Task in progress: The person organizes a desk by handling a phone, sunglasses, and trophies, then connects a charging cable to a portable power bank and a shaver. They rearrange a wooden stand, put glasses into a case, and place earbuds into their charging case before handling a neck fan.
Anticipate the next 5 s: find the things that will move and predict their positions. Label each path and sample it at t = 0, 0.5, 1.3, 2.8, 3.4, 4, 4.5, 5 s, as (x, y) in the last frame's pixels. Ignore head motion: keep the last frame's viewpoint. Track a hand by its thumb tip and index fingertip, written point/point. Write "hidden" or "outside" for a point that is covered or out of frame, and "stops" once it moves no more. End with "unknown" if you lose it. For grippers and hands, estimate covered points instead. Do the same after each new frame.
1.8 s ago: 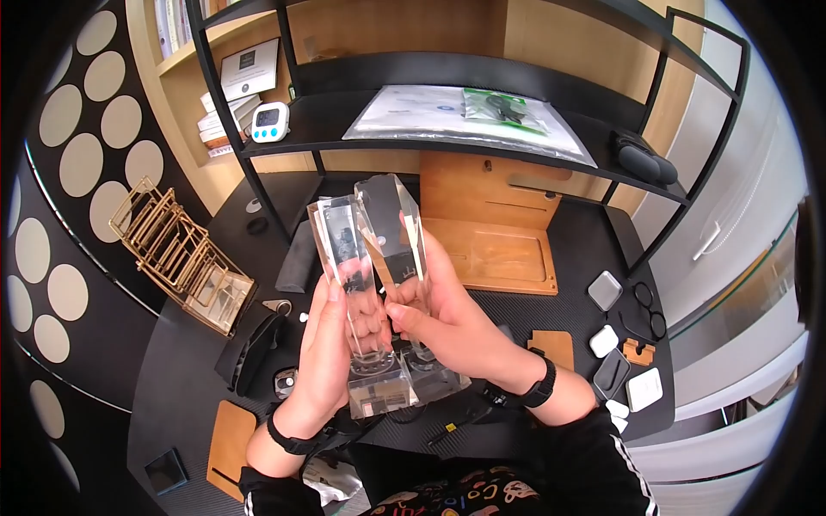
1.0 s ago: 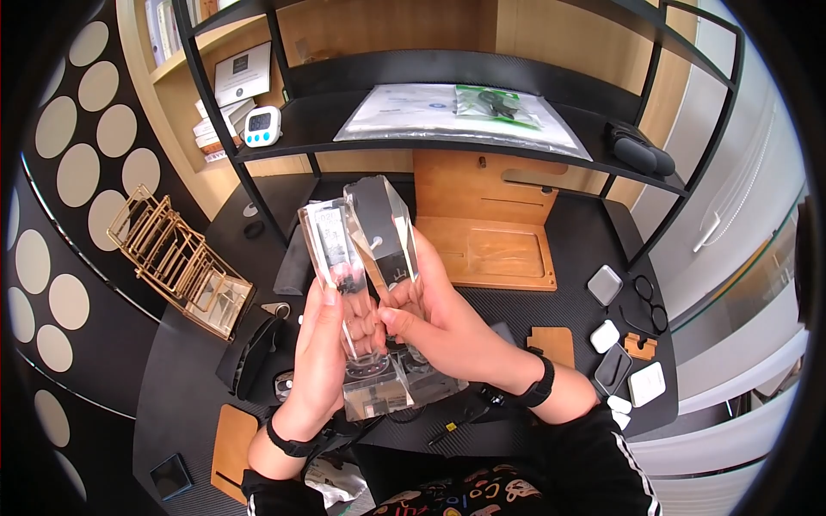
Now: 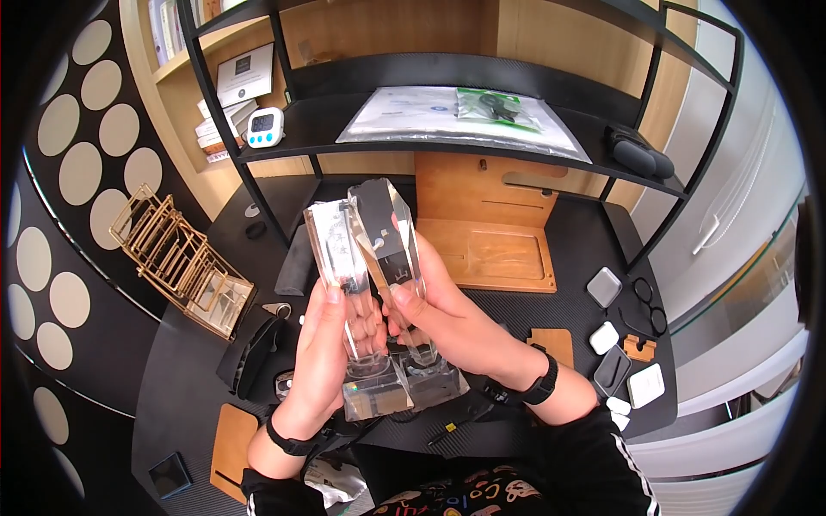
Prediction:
clear crystal trophy: (356, 307) (356, 307) (358, 310) (325, 283) (275, 271) (299, 270) (320, 222) (338, 198)
clear crystal trophy: (403, 292) (402, 292) (404, 293) (400, 274) (374, 203) (376, 192) stops
left hand: (331, 284)/(363, 273) (332, 284)/(361, 269) (328, 282)/(361, 271) (308, 247)/(330, 255) (259, 245)/(275, 248) (292, 248)/(301, 246) (325, 207)/(322, 210) (351, 198)/(348, 184)
right hand: (395, 290)/(397, 228) (394, 293)/(399, 229) (396, 296)/(397, 229) (373, 242)/(380, 245) (361, 194)/(363, 191) (361, 192)/(368, 182) (367, 195)/(369, 192) (367, 201)/(371, 194)

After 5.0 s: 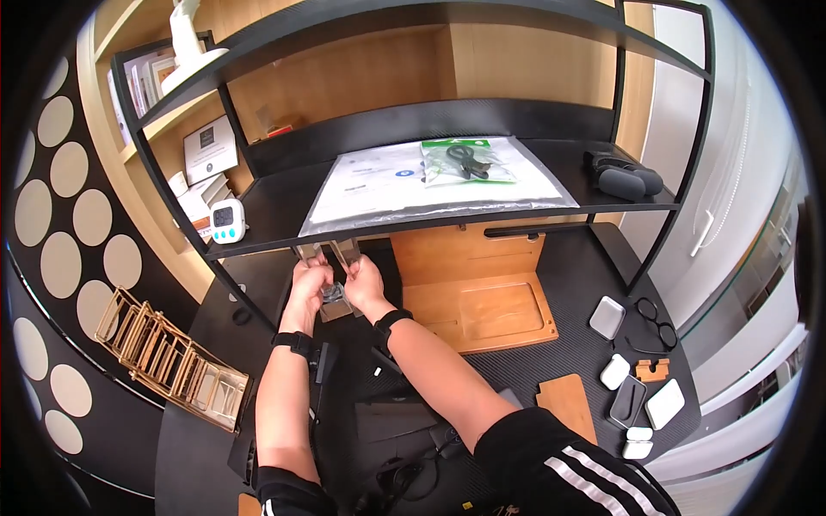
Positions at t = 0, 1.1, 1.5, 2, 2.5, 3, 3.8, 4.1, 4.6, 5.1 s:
left hand: (330, 277)/(325, 262) (331, 281)/(329, 261) (330, 279)/(328, 260) (330, 276)/(330, 259) (338, 277)/(323, 262) (342, 290)/(306, 276) (333, 283)/(320, 275) (334, 291)/(323, 279) (334, 298)/(322, 290) (335, 298)/(321, 286)
right hand: (348, 276)/(351, 269) (347, 268)/(346, 252) (345, 267)/(347, 252) (345, 266)/(350, 251) (402, 308)/(395, 294) (514, 355)/(514, 303) (361, 293)/(364, 266) (363, 304)/(362, 269) (366, 311)/(364, 278) (369, 325)/(368, 280)

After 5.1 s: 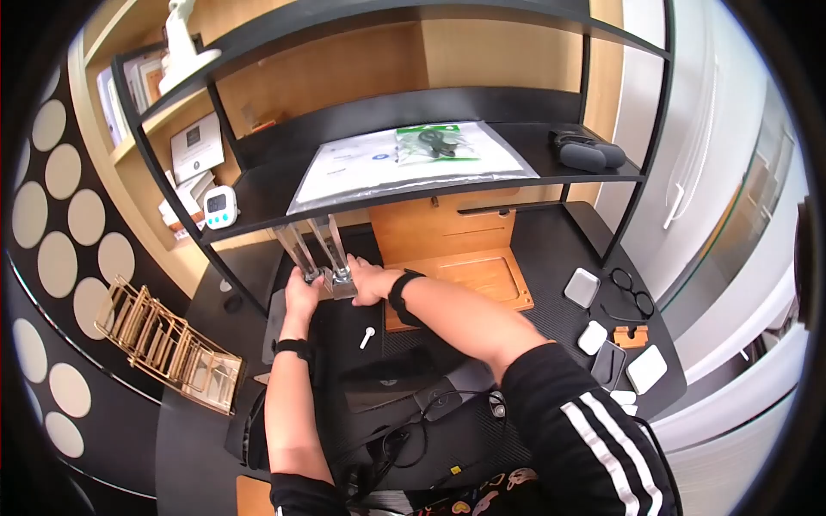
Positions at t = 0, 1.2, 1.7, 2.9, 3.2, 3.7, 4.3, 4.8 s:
left hand: (321, 280)/(308, 269) (403, 332)/(402, 308) (361, 381)/(353, 333) (390, 465)/(379, 420) stops
right hand: (354, 303)/(351, 260) (498, 320)/(500, 280) (520, 308)/(512, 261) (543, 433)/(527, 378) (549, 430)/(536, 389) (497, 390)/(465, 358) (557, 426)/(547, 374) (549, 466)/(553, 403)

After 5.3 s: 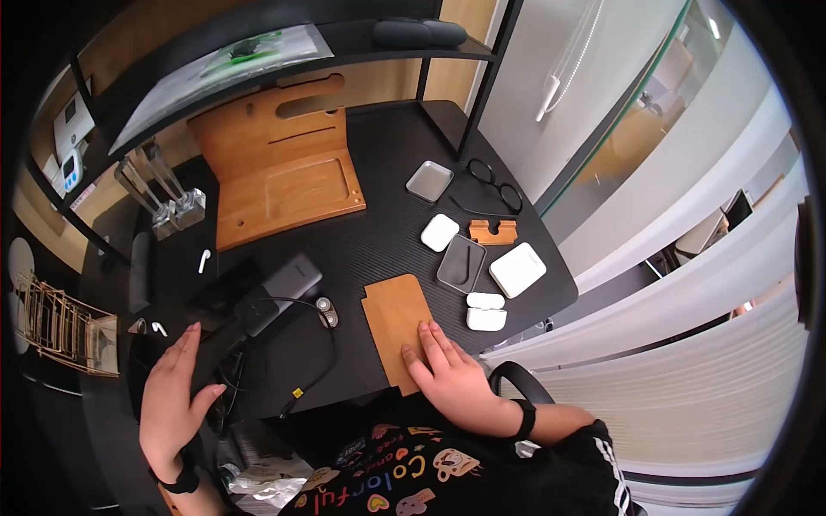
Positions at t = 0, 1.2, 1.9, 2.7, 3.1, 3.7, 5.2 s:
wooden tray with tab: (400, 332) (306, 235) (346, 205) (300, 188) (315, 234) (284, 184) (303, 152)
left hand: (217, 393)/(194, 326) (234, 268)/(238, 243) (264, 247)/(245, 202) (292, 258)/(224, 183) (265, 278)/(228, 184) (242, 177)/(248, 152) (276, 180)/(269, 167)
right hand: (427, 370)/(411, 342) (369, 242)/(343, 230) (400, 210)/(378, 210) (343, 274)/(323, 202) (385, 251)/(388, 151) (326, 192)/(328, 153) (314, 155)/(314, 153)

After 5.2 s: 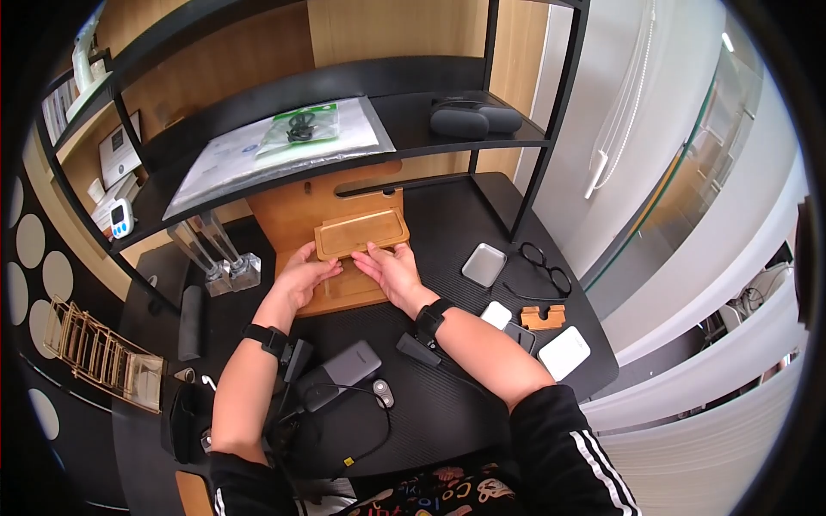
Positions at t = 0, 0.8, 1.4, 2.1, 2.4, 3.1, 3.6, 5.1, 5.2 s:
left hand: (334, 259)/(326, 243) (330, 252)/(334, 259) (328, 248)/(333, 263) (325, 250)/(329, 263) (325, 250)/(327, 262) (307, 243)/(319, 252) (148, 355)/(158, 349) (209, 515)/(169, 487) outside/(172, 494)
right hand: (373, 239)/(372, 235) (366, 241)/(359, 255) (369, 238)/(362, 256) (369, 238)/(365, 258) (368, 239)/(362, 257) stops

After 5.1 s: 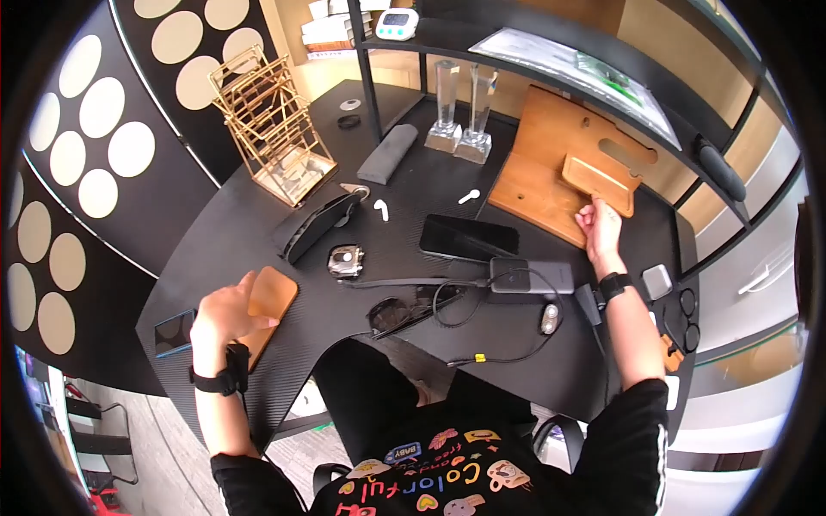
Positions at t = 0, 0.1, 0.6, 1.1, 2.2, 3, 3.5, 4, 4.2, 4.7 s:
wooden tray with tab: (598, 184) (598, 184) (598, 185) (598, 186) (619, 196) (613, 182) stops
slotted wooden board: (263, 313) (263, 313) (266, 313) (264, 306) (520, 236) (632, 272) (616, 260) (616, 256) (617, 247) (625, 241)
small notched wooden holder: (671, 353) (671, 353) (671, 353) (671, 353) (671, 353) (666, 349) (669, 340) (696, 314) (692, 300) (639, 285)
left hand: (272, 327)/(249, 276) (274, 338)/(245, 284) (277, 321)/(256, 272) (279, 322)/(258, 266) (505, 192)/(523, 192) (619, 257)/(627, 238) (603, 230)/(614, 225) (602, 240)/(613, 233) (602, 245)/(611, 230) (615, 249)/(619, 226)
right hand: (595, 195)/(590, 207) (594, 195)/(588, 206) (594, 195)/(588, 206) (595, 195)/(587, 207) (655, 230)/(650, 250) (671, 369)/(674, 350) (674, 361)/(677, 345) (689, 337)/(692, 324) (681, 327)/(684, 312) (652, 301)/(654, 281)

